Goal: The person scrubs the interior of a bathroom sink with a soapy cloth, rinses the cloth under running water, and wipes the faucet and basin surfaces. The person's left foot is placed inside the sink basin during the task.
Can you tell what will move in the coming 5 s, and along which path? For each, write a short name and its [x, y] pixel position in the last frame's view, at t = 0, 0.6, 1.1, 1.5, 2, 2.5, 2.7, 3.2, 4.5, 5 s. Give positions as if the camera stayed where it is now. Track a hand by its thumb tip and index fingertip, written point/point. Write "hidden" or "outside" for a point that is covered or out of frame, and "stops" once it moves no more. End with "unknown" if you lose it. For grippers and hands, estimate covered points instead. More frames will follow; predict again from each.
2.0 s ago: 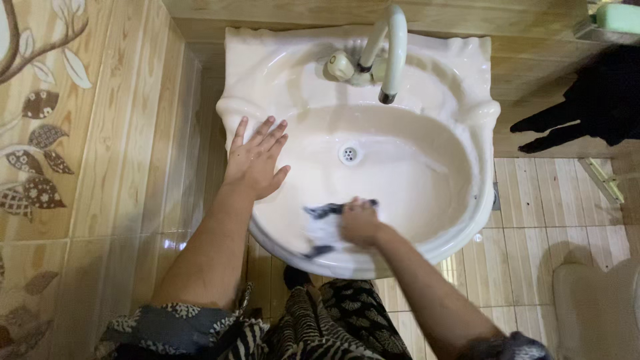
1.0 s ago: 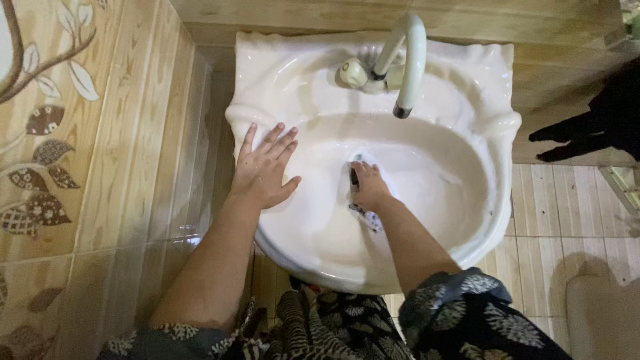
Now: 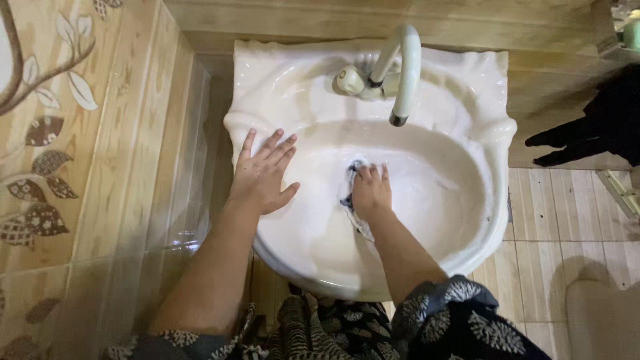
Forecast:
soapy black-and-white cloth: [357, 195] [356, 195] [360, 197] [346, 197] [376, 207] [365, 187] [388, 177] [370, 116] [332, 117] [323, 108]
left hand: [297, 185]/[291, 147] [295, 182]/[290, 147] [296, 182]/[291, 147] [296, 183]/[291, 148] [294, 185]/[293, 148] [290, 191]/[292, 141] [290, 193]/[291, 139] [288, 195]/[291, 139] [289, 193]/[286, 134] [288, 188]/[283, 129]
right hand: [360, 187]/[360, 176] [340, 190]/[359, 169] [347, 195]/[358, 171] [328, 192]/[351, 167] [353, 223]/[375, 192] [353, 203]/[354, 180] [394, 179]/[388, 168] [351, 132]/[377, 110] [328, 139]/[322, 117] [323, 130]/[311, 101]

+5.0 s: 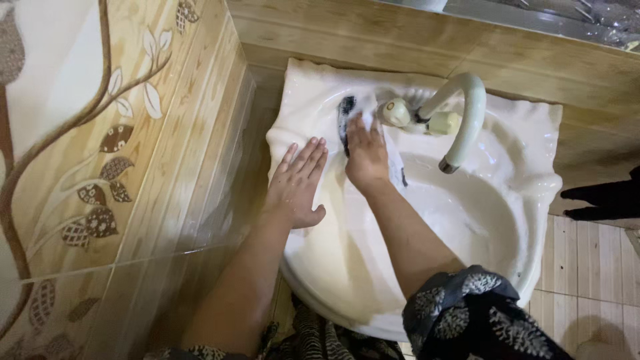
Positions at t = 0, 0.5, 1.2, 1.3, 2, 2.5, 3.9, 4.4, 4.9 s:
soapy black-and-white cloth: [362, 130] [341, 125] [321, 96] [300, 105] [342, 112] [364, 123] [483, 146] [474, 242] [483, 131]
left hand: [319, 206]/[323, 147] [312, 191]/[313, 140] [310, 180]/[307, 135] [314, 181]/[305, 133] [313, 184]/[303, 132] [311, 187]/[318, 144] [453, 120]/[454, 108] [477, 174]/[480, 140] [478, 166]/[458, 117]
right hand: [358, 152]/[351, 122] [329, 143]/[339, 116] [310, 124]/[309, 94] [301, 135]/[293, 109] [322, 136]/[337, 106] [351, 165]/[360, 129] [460, 195]/[468, 185] [478, 253]/[486, 247] [474, 144]/[463, 144]

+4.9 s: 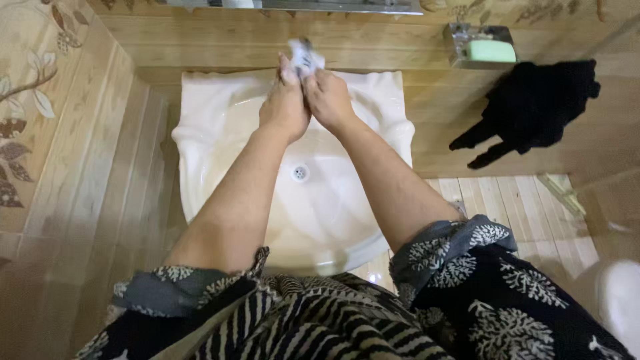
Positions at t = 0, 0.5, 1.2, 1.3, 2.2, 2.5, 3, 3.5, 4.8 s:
soapy black-and-white cloth: [304, 60] [299, 42] [290, 51] [290, 50] [288, 52] [292, 66] [286, 79] [283, 55] [320, 109]
left hand: [305, 81]/[282, 54] [313, 90]/[291, 55] [305, 101]/[290, 94] [302, 99]/[293, 99] [306, 106]/[290, 103] [304, 110]/[298, 111] [307, 110]/[297, 106] [308, 115]/[298, 112] [309, 162]/[289, 139]
right hand: [305, 73]/[307, 80] [286, 62]/[295, 70] [278, 70]/[281, 73] [278, 76]/[280, 74] [287, 41]/[284, 60] [283, 89]/[280, 80] [284, 69]/[289, 70] [283, 73]/[284, 68] [324, 123]/[322, 117]

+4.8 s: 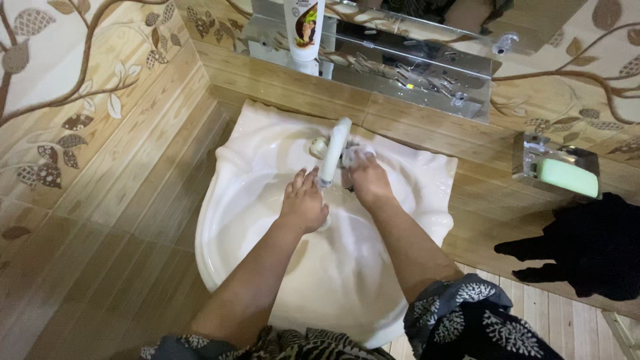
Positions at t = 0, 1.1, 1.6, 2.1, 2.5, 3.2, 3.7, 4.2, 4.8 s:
soapy black-and-white cloth: [355, 159] [313, 161] [327, 176] [366, 170] [348, 145] [360, 150] [357, 168] [392, 168] [381, 149]
left hand: [325, 208]/[314, 179] [303, 223]/[296, 198] [298, 226]/[290, 202] [323, 191]/[321, 185] [335, 152]/[336, 141] [334, 193]/[327, 181] [326, 201]/[322, 180] [333, 206]/[326, 176] [332, 211]/[331, 178]
right hand: [354, 174]/[354, 167] [309, 174]/[309, 160] [331, 188]/[321, 173] [368, 186]/[364, 170] [353, 160]/[348, 152] [354, 173]/[348, 150] [350, 194]/[348, 183] [383, 176]/[386, 167] [373, 168]/[368, 157]

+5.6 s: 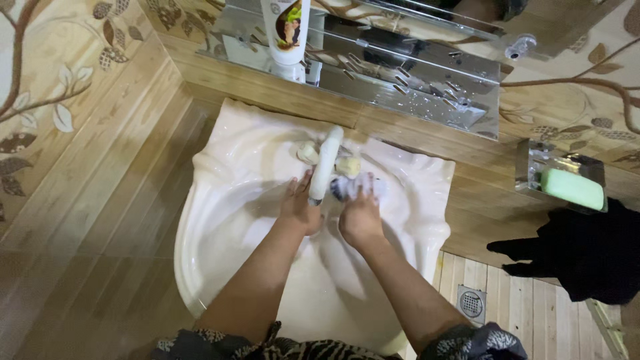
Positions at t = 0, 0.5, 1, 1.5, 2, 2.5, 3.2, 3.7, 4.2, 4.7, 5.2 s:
soapy black-and-white cloth: [355, 188] [398, 216] [415, 172] [409, 187] [368, 142] [350, 139] [425, 176] [316, 196] [296, 130] [305, 134] [279, 129]
left hand: [321, 215]/[318, 180] [325, 218]/[323, 174] [326, 215]/[322, 172] [328, 215]/[321, 171] [328, 219]/[321, 178] [328, 219]/[319, 172] [324, 219]/[317, 173] [315, 199]/[317, 199] [288, 127]/[283, 131] [293, 145]/[297, 133] [267, 154]/[267, 135]
right hand: [346, 212]/[349, 183] [387, 235]/[386, 217] [389, 185]/[404, 161] [395, 205]/[401, 192] [368, 157]/[366, 149] [349, 151]/[350, 137] [411, 193]/[423, 181] [313, 225]/[318, 200] [301, 180]/[298, 147] [299, 162]/[304, 132] [280, 163]/[272, 130]

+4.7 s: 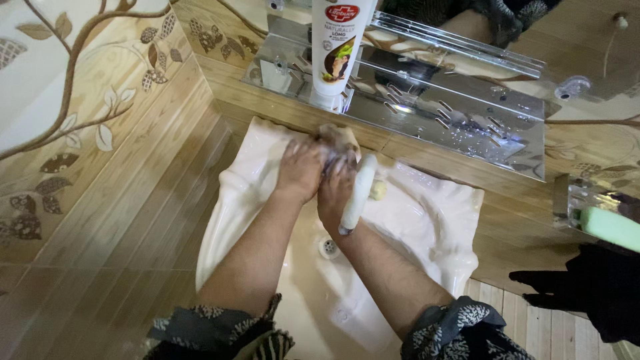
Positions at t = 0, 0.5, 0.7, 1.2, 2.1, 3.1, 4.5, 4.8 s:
soapy black-and-white cloth: [332, 150] [304, 143] [272, 145] [309, 144] [259, 174] [299, 178] [235, 247] [228, 255]
left hand: [319, 160]/[323, 147] [292, 168]/[292, 149] [271, 176]/[259, 148] [296, 168]/[296, 145] [254, 200]/[246, 173] [267, 218]/[232, 165] [243, 296]/[226, 267] [246, 289]/[223, 269]
right hand: [326, 178]/[332, 148] [306, 178]/[299, 145] [281, 182]/[268, 156] [305, 178]/[303, 141] [262, 201]/[258, 187] [286, 202]/[289, 186] [233, 279]/[227, 251] [220, 281]/[217, 247]

